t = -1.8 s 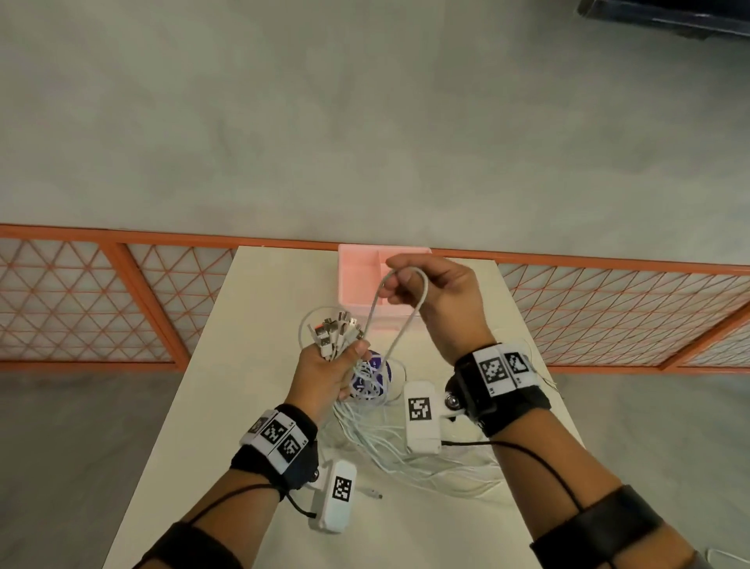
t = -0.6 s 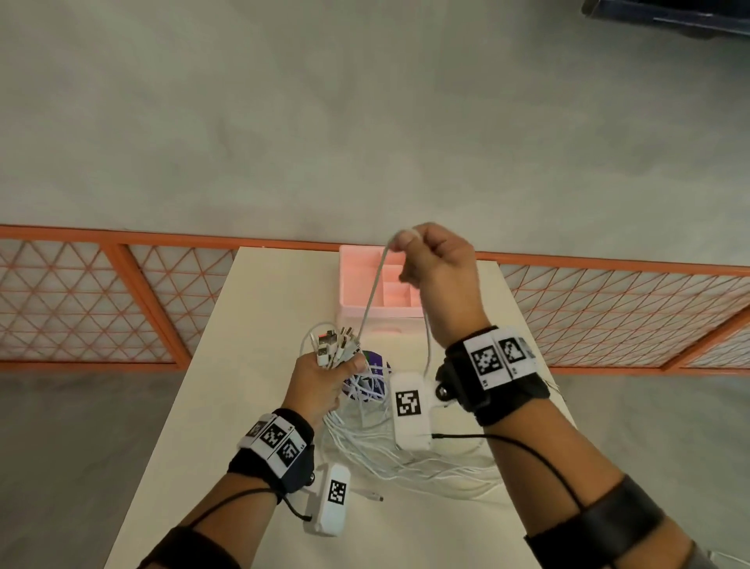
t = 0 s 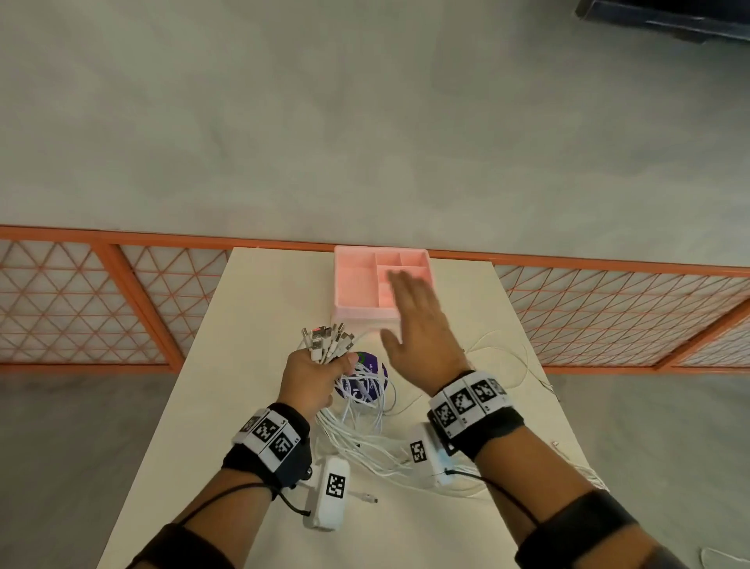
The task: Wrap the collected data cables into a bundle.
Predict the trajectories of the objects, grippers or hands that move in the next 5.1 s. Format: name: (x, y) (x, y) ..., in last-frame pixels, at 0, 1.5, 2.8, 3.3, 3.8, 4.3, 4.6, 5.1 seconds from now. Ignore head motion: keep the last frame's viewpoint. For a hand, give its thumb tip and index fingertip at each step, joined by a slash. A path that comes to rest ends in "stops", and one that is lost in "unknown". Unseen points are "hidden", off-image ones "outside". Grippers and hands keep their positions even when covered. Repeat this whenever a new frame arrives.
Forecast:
bundle of white data cables: (361, 443) (360, 433) (411, 440) (391, 434) (387, 437) (412, 383) (407, 414) (397, 441)
left hand: (352, 356)/(346, 359) (360, 358)/(355, 347) (312, 313)/(323, 331) (327, 313)/(339, 332) (287, 313)/(302, 328) (293, 289)/(309, 304) (304, 300)/(317, 316) (309, 318)/(320, 335)
right hand: (383, 330)/(393, 273) (364, 337)/(358, 353) (596, 482)/(614, 487) (393, 407)/(397, 382) (411, 458)/(421, 461) (539, 397)/(553, 411) (523, 451)/(533, 461) (517, 503)/(522, 476)

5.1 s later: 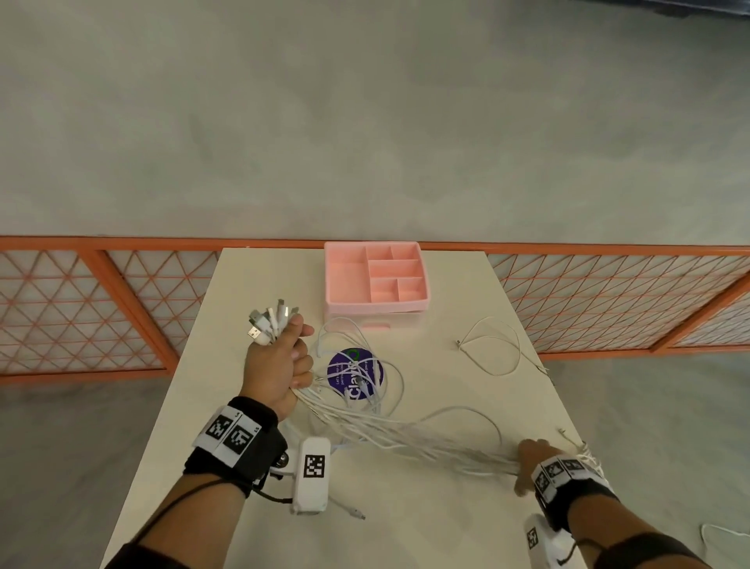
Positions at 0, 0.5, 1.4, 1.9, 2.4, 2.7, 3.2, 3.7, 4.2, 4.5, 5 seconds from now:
bundle of white data cables: (393, 436) (367, 483) (352, 510) (361, 509) (379, 538) (375, 519) (371, 467) (374, 495) (371, 452) (352, 426) (360, 418)
single white data cable: (466, 409) (466, 409) (466, 409) (428, 409) (455, 401) (438, 362) (373, 338) (389, 341) (334, 382) (345, 385) (370, 425)
left hand: (297, 317)/(308, 334) (371, 398)/(377, 400) (369, 441)/(363, 446) (358, 409)/(343, 423) (379, 427)/(366, 439) (361, 398)/(352, 418) (342, 357)/(352, 372) (362, 398)/(360, 405) (340, 363)/(340, 367) (329, 357)/(332, 361) (338, 346)/(340, 349)
right hand: (515, 492)/(519, 465) (347, 374)/(351, 341) (354, 386)/(349, 405) (434, 383)/(436, 388) (490, 443)/(488, 445) (453, 405)/(449, 400) (366, 359)/(374, 361) (399, 320)/(380, 329) (341, 410)/(345, 429) (364, 432)/(384, 439) (375, 393)/(375, 421)

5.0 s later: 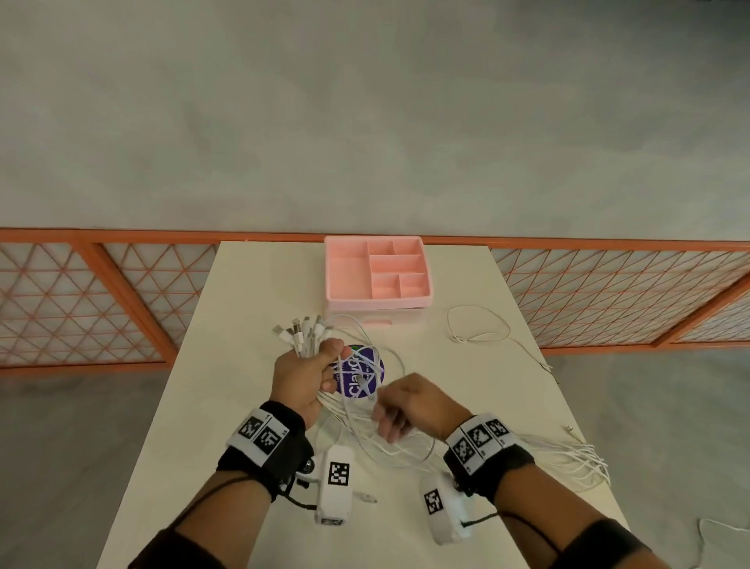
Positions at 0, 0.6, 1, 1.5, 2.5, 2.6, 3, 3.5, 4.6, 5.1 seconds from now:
bundle of white data cables: (361, 420) (359, 433) (365, 429) (378, 432) (374, 435) (373, 433) (345, 413) (369, 435) (367, 444) (363, 443)
single white data cable: (373, 452) (375, 425) (386, 443) (359, 501) (368, 473) (359, 483) (380, 478) (399, 501) (371, 509) (369, 523)
left hand: (339, 345)/(340, 348) (339, 349)/(348, 355) (317, 338)/(325, 341) (333, 346)/(339, 349) (337, 349)/(343, 354) (342, 350)/(349, 355) (321, 337)/(324, 339) (360, 351)/(365, 359) (367, 357)/(360, 384) (354, 374)/(367, 376)
right hand: (376, 394)/(376, 423) (351, 350)/(352, 356) (353, 397)/(357, 403) (366, 388)/(381, 400) (346, 375)/(357, 388) (342, 379)/(348, 389) (360, 438)/(368, 434) (370, 339)/(373, 340) (357, 326)/(357, 319) (333, 340)/(328, 320)

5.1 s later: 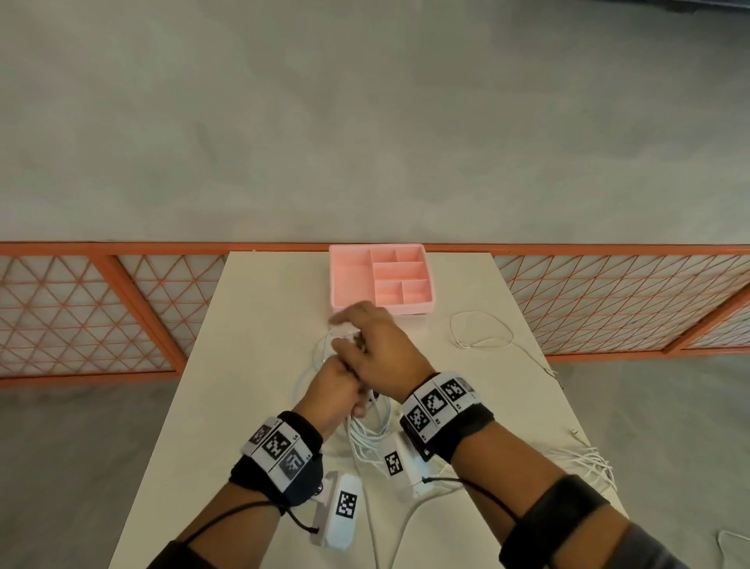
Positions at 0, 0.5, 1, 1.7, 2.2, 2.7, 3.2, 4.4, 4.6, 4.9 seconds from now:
bundle of white data cables: (367, 443) (348, 410) (396, 424) (399, 435) (398, 441) (376, 447) (382, 470) (346, 458) (351, 459) (343, 457)
single white data cable: (370, 516) (367, 473) (454, 365) (468, 344) hidden hidden hidden hidden hidden hidden
pale blue data cable: hidden hidden (348, 337) (348, 337) (348, 337) (348, 337) (348, 337) (333, 359) (332, 369) (364, 334)
left hand: (358, 376)/(370, 378) (317, 331)/(327, 350) (282, 326)/(290, 343) (291, 336)/(300, 352) (294, 337)/(304, 354) (278, 346)/(288, 362) (287, 383)/(295, 398) (323, 349)/(327, 379) (329, 351)/(329, 379) (329, 362)/(330, 373)
right hand: (337, 343)/(332, 324) (356, 418)/(360, 415) (467, 365)/(468, 370) (573, 309)/(584, 290) (527, 416)/(528, 401) (377, 460)/(391, 461) (409, 452)/(433, 445) (346, 378)/(348, 373) (341, 385)/(340, 385) (392, 349)/(392, 348)

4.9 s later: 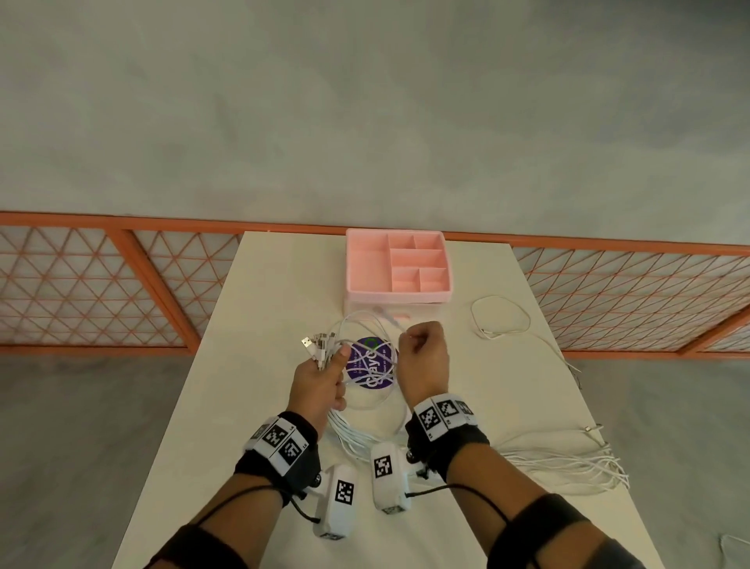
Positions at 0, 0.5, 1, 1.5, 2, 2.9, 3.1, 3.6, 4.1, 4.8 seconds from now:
bundle of white data cables: (356, 442) (369, 439) (374, 441) (383, 417) (384, 416) (374, 420) (381, 440) (381, 435) (388, 450) (384, 450)
pale blue data cable: (384, 320) (358, 355) (357, 371) (390, 382) (373, 364) (385, 311) (410, 289) (381, 350) (424, 285) (410, 300)
left hand: (345, 347)/(345, 358) (345, 345)/(352, 354) (348, 342)/(353, 348) (310, 319)/(321, 346) (356, 324)/(345, 345) (365, 329)/(371, 338) (358, 341)/(359, 346) (364, 339)/(366, 347) (360, 356)/(359, 366) (358, 354)/(360, 363)
right hand: (409, 337)/(409, 336) (363, 362)/(367, 364) (356, 377)/(356, 376) (410, 394)/(406, 399) (375, 352)/(385, 355) (397, 303)/(391, 293) (435, 283)/(428, 265) (384, 324)/(384, 347) (470, 287)/(454, 269) (445, 279)/(428, 277)

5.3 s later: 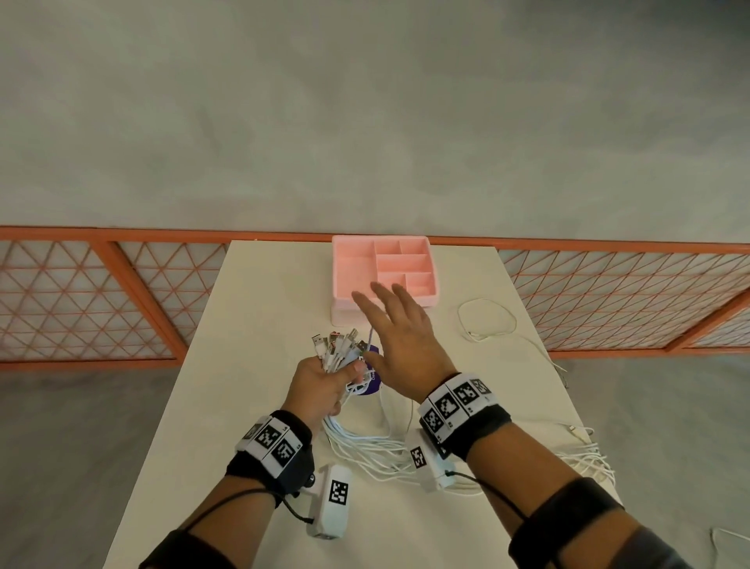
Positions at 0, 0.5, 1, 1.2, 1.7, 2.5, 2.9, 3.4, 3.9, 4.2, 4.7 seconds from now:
bundle of white data cables: (370, 453) (369, 437) (371, 435) (377, 440) (363, 435) (365, 450) (371, 451) (376, 431) (371, 428) (374, 433) (374, 425)
pale blue data cable: (370, 340) (370, 320) (386, 313) (382, 344) (361, 372) (376, 334) (392, 313) (391, 337) (383, 323) (391, 337) (372, 335)
left hand: (358, 361)/(358, 366) (363, 339)/(364, 348) (366, 348)/(366, 344) (371, 353)/(368, 347) (364, 357)/(357, 352) (364, 375)/(360, 368) (350, 362)/(341, 371) (368, 348)/(364, 337) (359, 341)/(354, 345) (365, 341)/(361, 347) (359, 336)/(360, 344)
right hand: (365, 353)/(360, 297) (382, 299)/(383, 310) (409, 299)/(400, 307) (403, 339)/(382, 328) (361, 347)/(365, 361) (388, 314)/(378, 320) (430, 297)/(421, 301) (398, 330)/(394, 338) (412, 299)/(404, 308) (415, 320)/(406, 331) (382, 341)/(377, 342)

